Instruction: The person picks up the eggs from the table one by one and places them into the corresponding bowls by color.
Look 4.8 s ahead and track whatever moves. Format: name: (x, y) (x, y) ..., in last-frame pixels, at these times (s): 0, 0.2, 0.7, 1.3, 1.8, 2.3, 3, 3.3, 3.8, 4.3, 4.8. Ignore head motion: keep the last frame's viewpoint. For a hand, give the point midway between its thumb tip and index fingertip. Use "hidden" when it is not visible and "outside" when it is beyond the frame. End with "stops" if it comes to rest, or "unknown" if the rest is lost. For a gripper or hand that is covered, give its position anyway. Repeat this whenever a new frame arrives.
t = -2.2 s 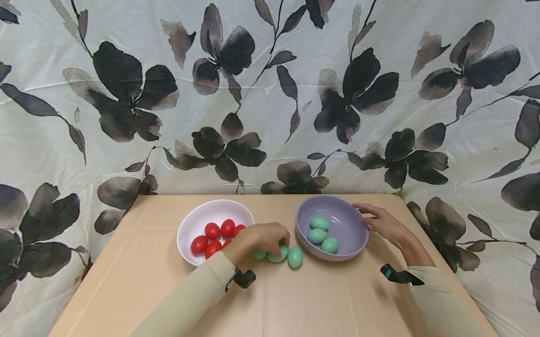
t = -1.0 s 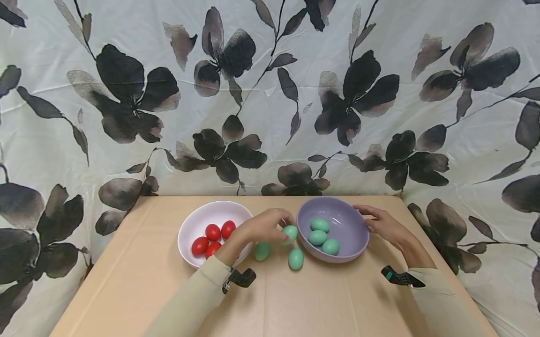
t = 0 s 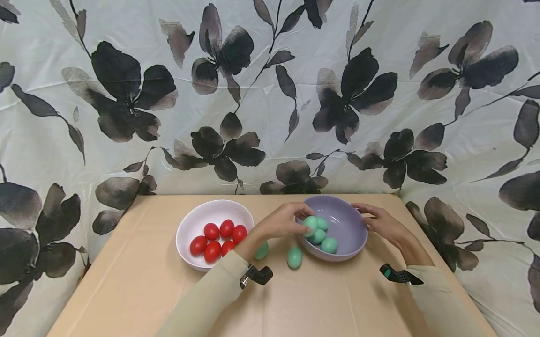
mint green egg: (310, 225) (313, 225) (322, 226) (327, 226) (331, 220) (334, 220) (332, 225) (331, 228) (324, 225) stops
left hand: (312, 225) (316, 225) (324, 226) (330, 227) (333, 221) (337, 221) (335, 228) (333, 229) (318, 213) (295, 216) (291, 230)

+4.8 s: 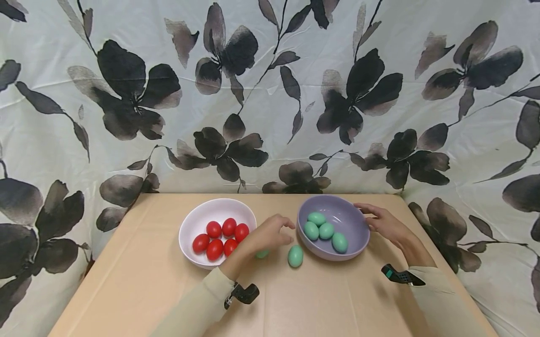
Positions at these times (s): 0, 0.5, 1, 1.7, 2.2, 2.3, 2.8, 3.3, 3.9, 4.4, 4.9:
mint green egg: (262, 252) (262, 252) (269, 253) (276, 253) (282, 250) (284, 248) (290, 234) (300, 223) (317, 218) (325, 223) (329, 229)
left hand: (292, 235) (288, 240) (281, 252) (275, 257) (284, 251) (286, 249) (292, 233) (302, 222) (318, 217) (327, 223) (331, 230)

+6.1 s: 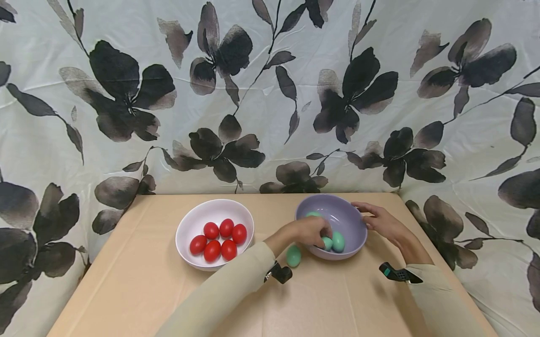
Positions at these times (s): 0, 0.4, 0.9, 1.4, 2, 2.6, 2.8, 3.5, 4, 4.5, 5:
mint green egg: (294, 256) (294, 256) (294, 256) (294, 256) (294, 256) (294, 256) (293, 258) (294, 260) (294, 258) (290, 248) (288, 237)
left hand: (326, 243) (328, 241) (321, 229) (308, 226) (294, 236) (295, 250) (295, 252) (296, 259) (296, 258) (293, 247) (291, 236)

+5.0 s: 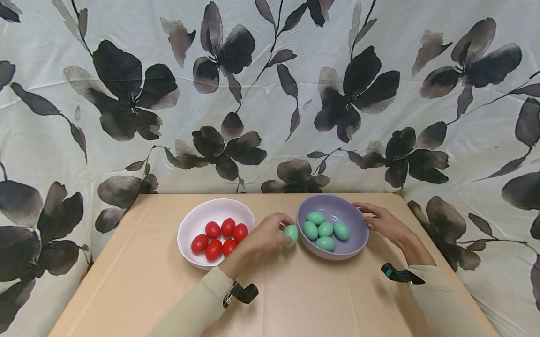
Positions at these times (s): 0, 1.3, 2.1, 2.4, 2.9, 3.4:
mint green egg: (290, 235) (315, 221) (323, 224) (325, 226) stops
left hand: (293, 234) (317, 220) (326, 223) (327, 227) (328, 230) (326, 232)

